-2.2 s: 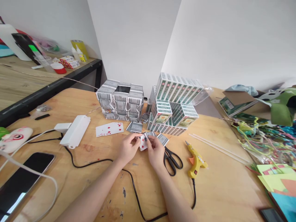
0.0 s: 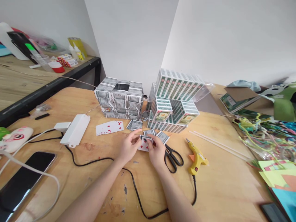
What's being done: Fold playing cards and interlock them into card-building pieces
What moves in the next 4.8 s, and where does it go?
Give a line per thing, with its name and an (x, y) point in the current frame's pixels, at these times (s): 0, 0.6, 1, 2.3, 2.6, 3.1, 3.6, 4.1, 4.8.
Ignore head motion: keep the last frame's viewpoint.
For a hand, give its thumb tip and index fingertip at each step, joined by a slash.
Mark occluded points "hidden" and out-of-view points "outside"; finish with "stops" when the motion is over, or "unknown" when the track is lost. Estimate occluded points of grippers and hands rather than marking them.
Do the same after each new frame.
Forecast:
folded playing card piece: (145, 144) (143, 142) (143, 143) (145, 143) (144, 143) (145, 142) (144, 142) (142, 144) (149, 139)
folded red-diamond playing card: hidden hidden hidden hidden hidden hidden (141, 139) (138, 129) (145, 139)
left hand: (141, 139)/(142, 131) (139, 138)/(143, 135) (141, 138)/(145, 132) (141, 139)/(143, 135) (139, 139)/(142, 134) (141, 137)/(145, 134) (139, 135)/(142, 132) (134, 130)/(133, 127) (148, 146)/(142, 146)
right hand: (149, 140)/(147, 136) (149, 137)/(146, 139) (149, 137)/(146, 137) (150, 139)/(149, 138) (152, 139)/(149, 137) (152, 136)/(149, 136) (148, 137)/(141, 136) (146, 140)/(140, 140) (153, 135)/(150, 134)

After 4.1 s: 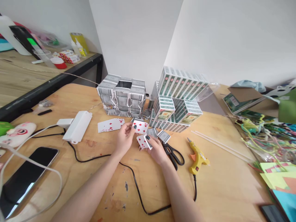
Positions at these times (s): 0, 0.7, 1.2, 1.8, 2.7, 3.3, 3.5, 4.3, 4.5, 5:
folded playing card piece: (144, 142) (151, 137) (149, 137) (149, 135) (153, 134) (150, 133) (150, 133) (146, 133) stops
folded red-diamond playing card: (140, 127) (147, 137) (146, 135) (147, 134) (148, 133) (144, 133) (148, 133) hidden hidden hidden
left hand: (136, 128)/(135, 125) (149, 144)/(144, 144) (144, 143)/(144, 145) (146, 145)/(148, 140) (146, 141)/(146, 138) (143, 139)/(146, 128) (147, 142)/(148, 127) (143, 137)/(146, 127) stops
right hand: (148, 138)/(142, 138) (154, 133)/(151, 132) (150, 135)/(152, 130) (148, 136)/(151, 131) (149, 138)/(158, 128) (147, 139)/(156, 125) (150, 138)/(153, 127) (150, 135)/(146, 131) (150, 135)/(145, 135) (150, 136)/(147, 143)

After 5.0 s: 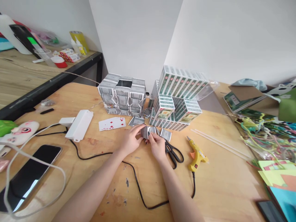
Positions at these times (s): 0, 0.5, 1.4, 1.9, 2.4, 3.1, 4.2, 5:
folded playing card piece: (146, 133) (147, 133) (147, 132) (144, 136) (143, 137) (141, 140) (148, 133) (151, 131)
left hand: (142, 137)/(146, 126) (142, 138)/(147, 127) (143, 133)/(145, 129) (142, 130)/(141, 130) (141, 130)/(138, 135) (142, 131)/(142, 132) (140, 130)/(142, 128) (135, 125)/(136, 123)
right hand: (150, 134)/(147, 141) (152, 134)/(149, 143) (152, 135)/(150, 133) (151, 136)/(148, 133) (146, 137)/(146, 133) (139, 144)/(142, 135) (146, 137)/(150, 133) (148, 135)/(151, 137)

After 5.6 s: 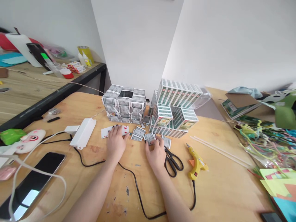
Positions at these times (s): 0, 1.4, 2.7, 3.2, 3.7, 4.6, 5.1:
four of diamonds card: (123, 130) (144, 139) (143, 139) (146, 137) (148, 143) (148, 138) (147, 135)
three of diamonds card: hidden (125, 131) (127, 133) (128, 132) (143, 138) (142, 137) (140, 135)
left hand: (128, 133)/(124, 127) (129, 132)/(123, 123) (131, 134)/(123, 131) (122, 128)/(123, 126) (140, 136)/(140, 132) (141, 135)/(141, 136) (138, 133)/(139, 135)
right hand: (148, 143)/(151, 144) (147, 141)/(144, 146) (146, 141)/(145, 145) (148, 140)/(150, 139) (145, 142)/(146, 143) (169, 165)/(171, 159) unknown

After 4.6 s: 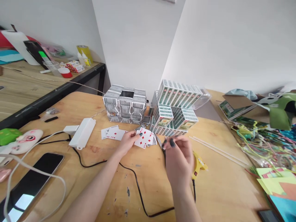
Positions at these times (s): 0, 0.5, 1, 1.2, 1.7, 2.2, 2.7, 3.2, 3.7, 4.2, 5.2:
four of diamonds card: (149, 138) (149, 134) (161, 130) (167, 133) (165, 139) (165, 134) (165, 134) (166, 133) (166, 133) (166, 132) (170, 132)
three of diamonds card: (143, 138) (141, 135) (149, 131) (155, 132) (155, 137) (154, 133) (154, 133) (154, 133) (154, 134) (153, 134) (158, 132)
left hand: (141, 135)/(142, 136) (140, 133)/(140, 135) (147, 126)/(145, 125) (152, 127)/(148, 127) (151, 132)/(153, 131) (151, 132)/(154, 127) (148, 133)/(152, 130) (148, 134)/(152, 129) (148, 134)/(153, 130) (148, 133)/(152, 128) (155, 133)/(157, 127)

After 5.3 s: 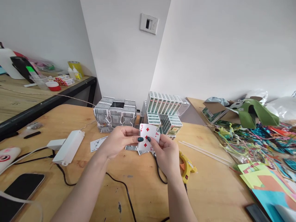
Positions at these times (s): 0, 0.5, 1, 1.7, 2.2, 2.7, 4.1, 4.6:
four of diamonds card: (157, 137) (155, 138) (159, 136) (159, 137) (163, 136) (167, 134) (160, 150) (156, 152)
three of diamonds card: (147, 138) (145, 138) (149, 136) (149, 137) (152, 137) (157, 134) (151, 147) (148, 149)
left hand: (143, 138)/(145, 134) (143, 137)/(140, 136) (145, 132)/(145, 134) (143, 130)/(139, 140) (147, 133)/(140, 144) (152, 139)/(148, 149) (147, 135)/(147, 143) (148, 138)/(147, 144)
right hand: (151, 139)/(152, 146) (149, 139)/(149, 142) (152, 137)/(151, 136) (151, 138)/(152, 140) (156, 138)/(155, 137) (160, 135)/(159, 134) (157, 140)/(155, 140) (154, 141)/(151, 143)

